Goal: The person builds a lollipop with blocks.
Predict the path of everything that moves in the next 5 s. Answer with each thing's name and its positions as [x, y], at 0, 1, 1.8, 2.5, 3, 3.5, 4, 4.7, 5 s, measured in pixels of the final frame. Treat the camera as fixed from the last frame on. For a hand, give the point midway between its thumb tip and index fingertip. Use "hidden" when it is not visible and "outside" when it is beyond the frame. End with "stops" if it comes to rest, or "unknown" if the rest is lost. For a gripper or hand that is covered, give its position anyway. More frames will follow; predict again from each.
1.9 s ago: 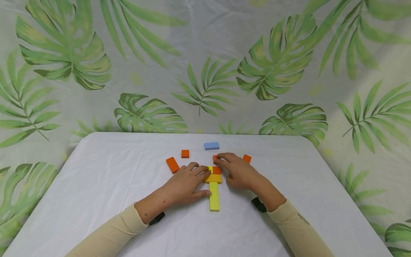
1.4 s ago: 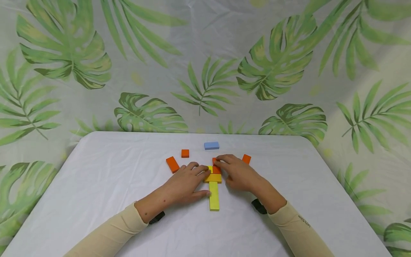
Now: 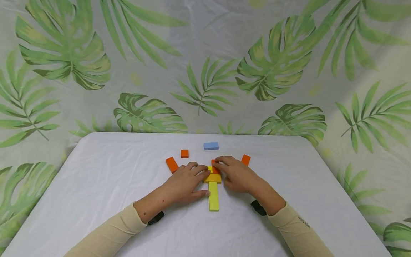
small orange square block: [184, 153] [184, 153] [185, 154] [187, 155] [191, 157] [196, 158] [201, 161] [207, 162] [208, 163]
left hand: [213, 182] [205, 170] [193, 162] [194, 164] [198, 166] [203, 168] [208, 170] [213, 172] [214, 172]

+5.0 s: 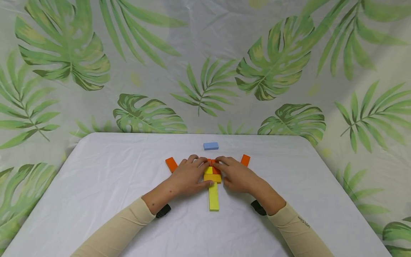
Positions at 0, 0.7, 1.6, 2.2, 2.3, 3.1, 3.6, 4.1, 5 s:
orange rectangular block: [245, 161] [245, 161] [245, 161] [245, 162] [244, 162] [240, 163] [236, 164] [233, 166] [226, 168]
right hand: [221, 170] [222, 169] [246, 164] [250, 167] [250, 168] [245, 170] [242, 171] [240, 173] [234, 175]

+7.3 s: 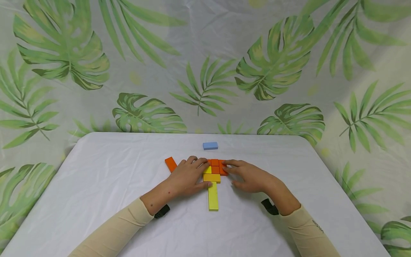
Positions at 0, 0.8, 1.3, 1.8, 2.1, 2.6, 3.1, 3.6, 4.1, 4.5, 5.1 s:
orange rectangular block: [171, 164] [171, 164] [171, 165] [172, 165] [172, 165] [176, 165] [180, 166] [184, 167] [189, 166] [193, 167] [197, 167]
left hand: [213, 173] [203, 171] [187, 171] [178, 172] [178, 173] [181, 174] [186, 175] [190, 174] [195, 174] [198, 173] [203, 173]

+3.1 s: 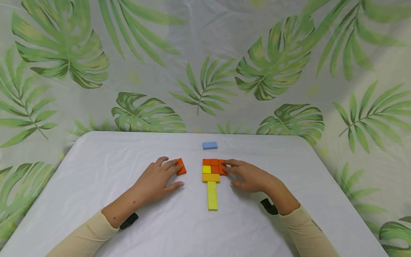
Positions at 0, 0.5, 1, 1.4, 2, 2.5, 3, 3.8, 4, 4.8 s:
orange rectangular block: [180, 166] [184, 167] [189, 166] [192, 166] [197, 167] stops
left hand: [185, 174] [189, 174] [195, 174] [198, 173] [202, 173] stops

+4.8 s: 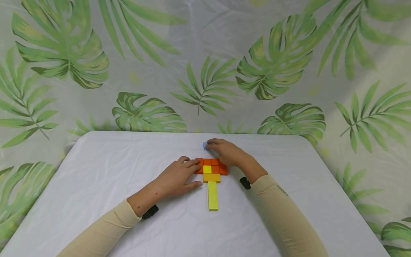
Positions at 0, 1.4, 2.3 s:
right hand: [215, 149] [216, 158] unknown

